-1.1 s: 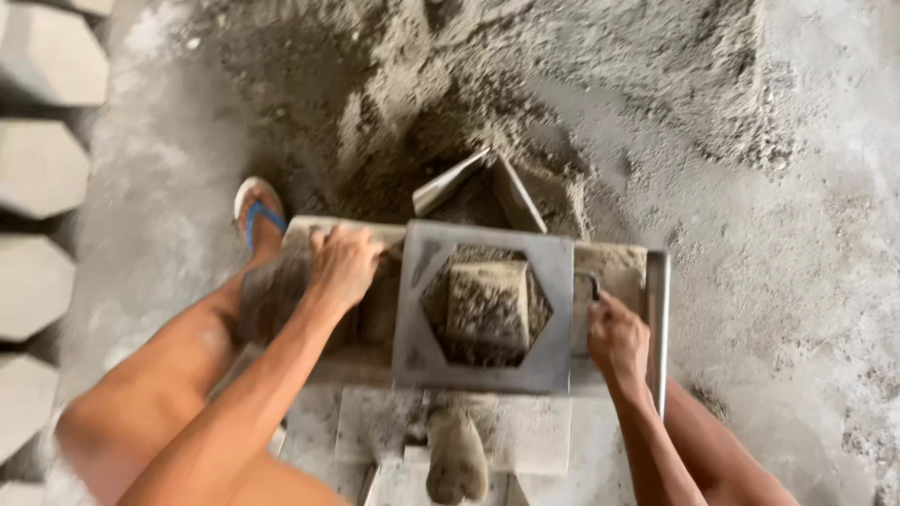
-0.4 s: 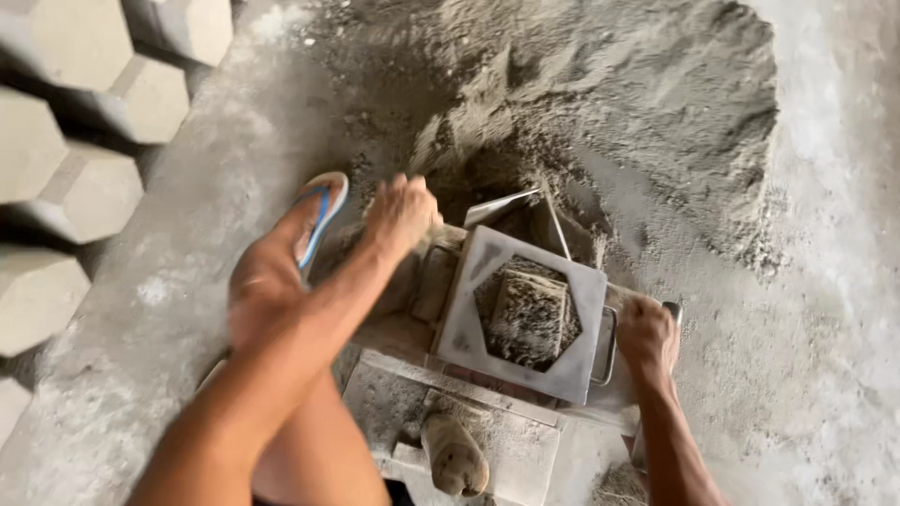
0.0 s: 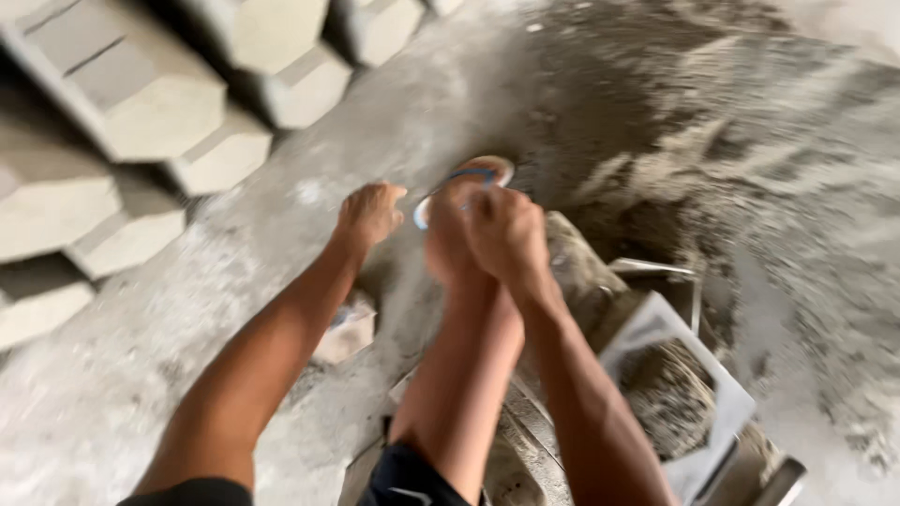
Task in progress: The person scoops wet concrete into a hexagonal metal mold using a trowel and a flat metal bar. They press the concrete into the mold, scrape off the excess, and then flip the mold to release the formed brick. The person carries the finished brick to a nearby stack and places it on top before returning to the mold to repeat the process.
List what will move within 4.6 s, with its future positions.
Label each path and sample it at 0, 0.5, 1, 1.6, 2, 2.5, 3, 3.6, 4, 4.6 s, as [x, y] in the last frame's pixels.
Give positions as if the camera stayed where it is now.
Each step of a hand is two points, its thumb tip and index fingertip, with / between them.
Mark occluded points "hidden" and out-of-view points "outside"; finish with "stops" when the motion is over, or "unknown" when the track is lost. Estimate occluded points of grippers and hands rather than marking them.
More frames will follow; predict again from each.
hexagonal wooden press with handle: [342, 327] [331, 311] [703, 315] [772, 455] [741, 444] [706, 422] [695, 407] [700, 419] [701, 427] [727, 448]
long steel bar: [778, 486] [778, 486] [778, 486] outside outside outside [729, 505] outside [706, 505] outside
left hand: [400, 214]/[403, 206] [349, 307]/[349, 289] [699, 308]/[668, 242] [769, 488]/[760, 429] [722, 479]/[738, 433] [653, 404]/[677, 360] [642, 391]/[670, 359] [635, 388]/[671, 360] [642, 399]/[667, 372] [692, 456]/[722, 417]
right hand: [482, 205]/[485, 210] [357, 264]/[357, 261] [723, 334]/[764, 301] outside outside outside [779, 480]/[725, 490] [757, 492]/[731, 482] [750, 485]/[712, 482] outside

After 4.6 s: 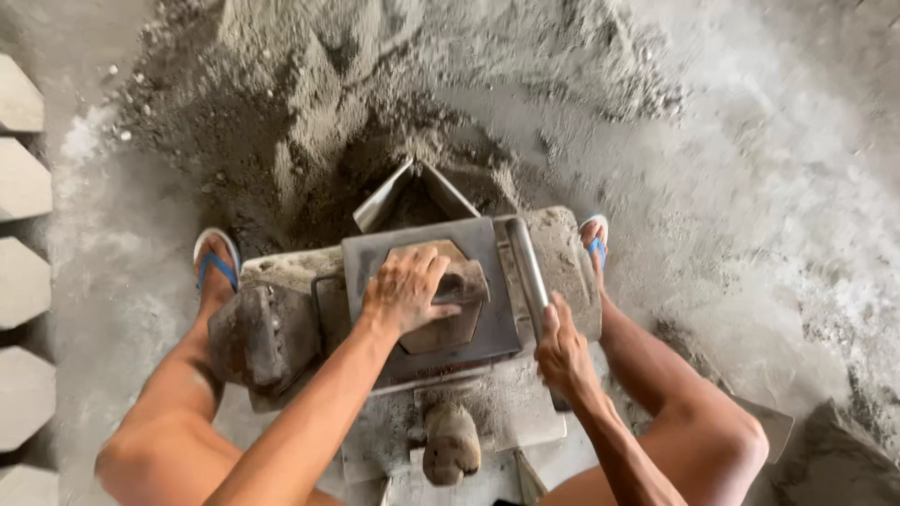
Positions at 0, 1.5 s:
hexagonal wooden press with handle: [436, 295] outside
left hand: [454, 311]/[437, 266] [230, 503]/[193, 493]
right hand: [546, 306]/[545, 296] outside/[159, 499]

